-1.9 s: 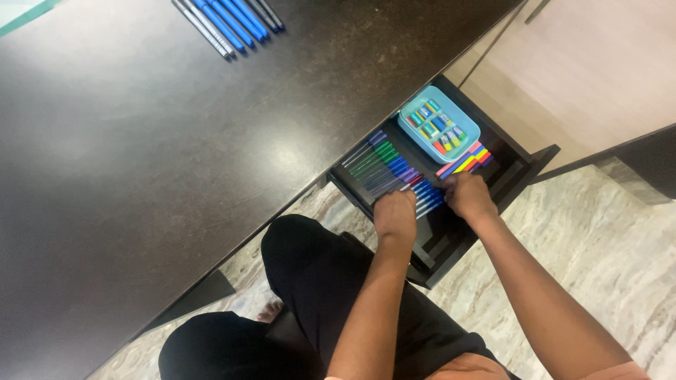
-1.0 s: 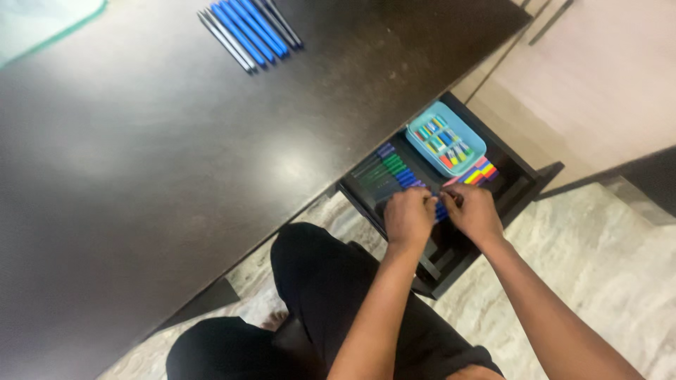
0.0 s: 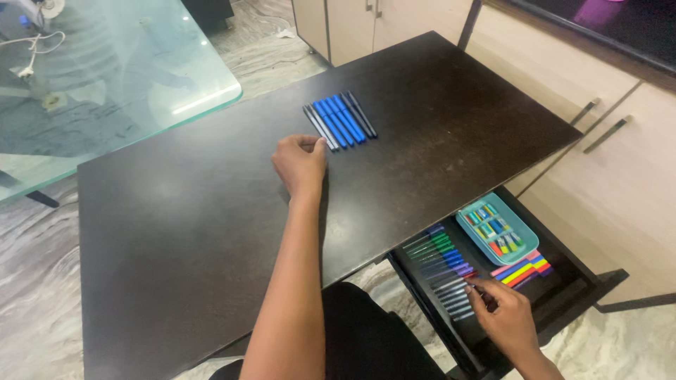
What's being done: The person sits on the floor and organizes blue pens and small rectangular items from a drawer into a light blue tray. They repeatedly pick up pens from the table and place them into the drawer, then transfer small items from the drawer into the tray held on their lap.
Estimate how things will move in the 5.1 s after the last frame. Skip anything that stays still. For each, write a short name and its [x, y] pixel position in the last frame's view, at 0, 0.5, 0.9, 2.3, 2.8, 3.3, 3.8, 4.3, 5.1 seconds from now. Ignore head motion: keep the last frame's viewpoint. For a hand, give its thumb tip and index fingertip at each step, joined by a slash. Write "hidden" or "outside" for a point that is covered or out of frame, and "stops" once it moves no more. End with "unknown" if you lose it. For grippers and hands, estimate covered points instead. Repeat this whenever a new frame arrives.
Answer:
grey pen with dark cap: [319, 128] [315, 128] [298, 130] [492, 285] [493, 303] [488, 298] [484, 307] [482, 296] [482, 296]
left hand: [321, 140]/[315, 141] [322, 138]/[313, 141] [296, 147]/[294, 142] [466, 289]/[466, 278] [458, 295]/[456, 289] [452, 286]/[455, 288] [455, 288]/[459, 288] [461, 303]/[465, 295] [461, 301]/[464, 295]
right hand: [468, 291]/[472, 280] [459, 277]/[460, 265] [458, 280]/[460, 269] [522, 266]/[523, 264] [513, 282]/[516, 278] [511, 283]/[512, 282] [504, 286]/[509, 285] [493, 301]/[504, 289] [497, 296]/[503, 287]

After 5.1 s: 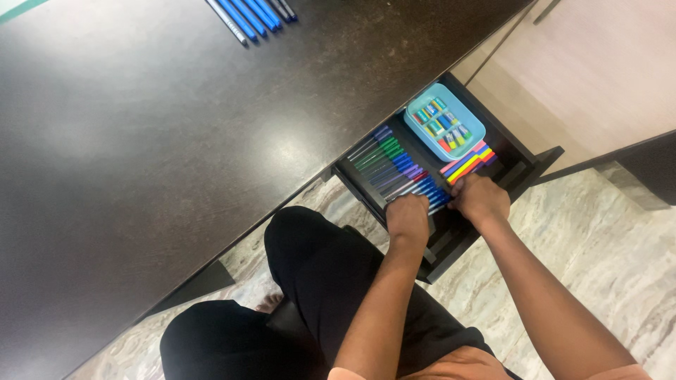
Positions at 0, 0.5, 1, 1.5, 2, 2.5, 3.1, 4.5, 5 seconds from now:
grey pen with dark cap: [436, 209] [436, 217] [436, 227] hidden hidden hidden hidden hidden hidden
grey pen with dark cap: [225, 18] [225, 18] [225, 18] [225, 18] outside [220, 24] [295, 27] [456, 204] [450, 216]
left hand: [416, 217]/[418, 210] [444, 198]/[436, 197] [348, 80]/[338, 78] [227, 50]/[222, 50] [224, 52]/[220, 54] [221, 55]/[216, 55] [305, 66]/[291, 42] [432, 215]/[438, 216] [409, 194]/[413, 198]
right hand: [451, 207]/[456, 197] [451, 190]/[458, 190] [447, 168]/[451, 166] [299, 82]/[301, 76] [238, 41]/[247, 41] [247, 45]/[257, 52] [314, 113]/[313, 110] [471, 197]/[466, 197] [466, 198]/[463, 193]

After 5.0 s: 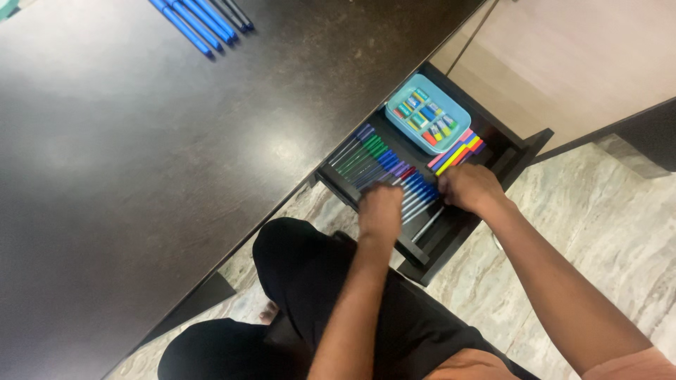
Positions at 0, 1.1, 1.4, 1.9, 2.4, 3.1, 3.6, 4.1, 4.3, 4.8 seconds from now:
grey pen with dark cap: [431, 222] [419, 231] stops
left hand: [390, 201]/[395, 204] [375, 195]/[373, 200] [372, 197]/[370, 192] [372, 189]/[374, 190] [373, 191]/[374, 189] [374, 191]/[374, 191] [374, 192]/[375, 191] [375, 195]/[375, 196] [374, 188]/[374, 194] [373, 185]/[374, 192]
right hand: [449, 198]/[446, 193] [418, 187]/[401, 184] [418, 188]/[404, 185] [419, 187]/[402, 186] [423, 215]/[405, 213] [415, 212]/[403, 211] [416, 201]/[406, 202] [416, 205]/[404, 204] [409, 204]/[400, 201] [403, 201]/[397, 197]

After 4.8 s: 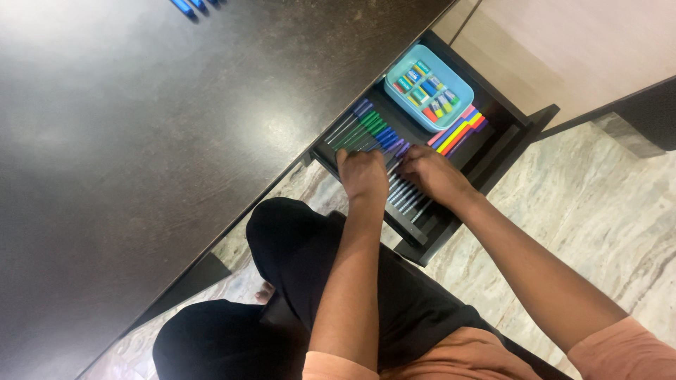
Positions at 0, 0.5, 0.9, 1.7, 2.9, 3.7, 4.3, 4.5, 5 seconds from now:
right hand: [406, 177]/[399, 173] [413, 150]/[406, 149] [418, 152]/[402, 146] [413, 155]/[394, 146] [403, 153]/[383, 133] [383, 148]/[366, 126] [379, 149]/[363, 130] [397, 144]/[375, 120] [404, 146]/[379, 132]

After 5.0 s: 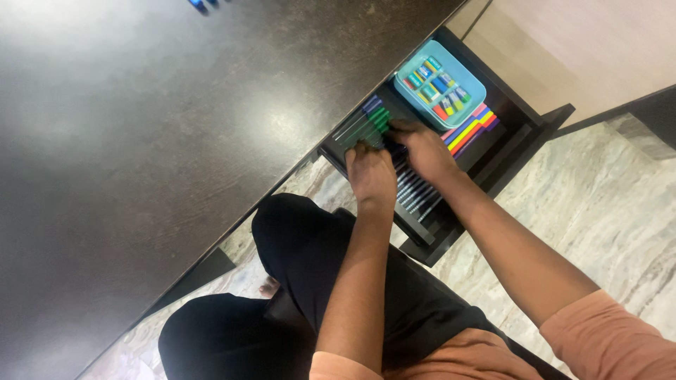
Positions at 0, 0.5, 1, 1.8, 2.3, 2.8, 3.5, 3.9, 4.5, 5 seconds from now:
left hand: [385, 157]/[379, 162] [385, 155]/[381, 162] [383, 156]/[383, 168] [381, 158]/[383, 170] [381, 160]/[382, 171] [380, 157]/[382, 167] [382, 156]/[384, 168] [411, 132]/[402, 131] outside [161, 28]/[158, 31]
right hand: [413, 145]/[388, 131] [426, 146]/[402, 127] [435, 155]/[410, 138] [429, 143]/[412, 132] [429, 141]/[412, 132] [428, 140]/[412, 131] [425, 141]/[411, 131] [416, 149]/[414, 137] [369, 112]/[365, 97] [238, 56]/[232, 33]

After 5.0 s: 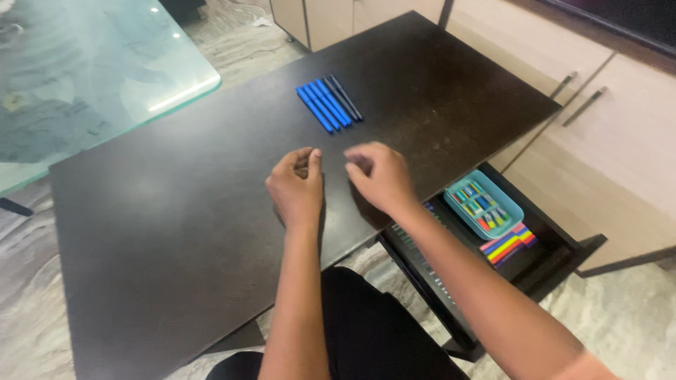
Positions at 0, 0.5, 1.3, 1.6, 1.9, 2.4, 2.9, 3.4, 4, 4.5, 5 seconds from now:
bright blue pen: [315, 110] [314, 109] [325, 138] [342, 166] [362, 183] [447, 190] [467, 222] [485, 240] [528, 235] [515, 242] [513, 246]
left hand: [317, 150]/[311, 150] [316, 150]/[311, 151] [309, 151]/[306, 153] [312, 151]/[309, 153] [332, 159]/[328, 158] [459, 216]/[452, 203] [460, 244]/[459, 227] [470, 258]/[469, 245] [455, 266]/[460, 262] stops
right hand: [350, 166]/[348, 154] [329, 131]/[333, 133] [338, 155]/[344, 155] [358, 188]/[364, 188] [385, 206]/[387, 204] [461, 235]/[453, 234] [473, 240]/[472, 233] [490, 235]/[498, 225] [534, 220]/[546, 215] [527, 226]/[541, 232] [521, 227]/[540, 221]

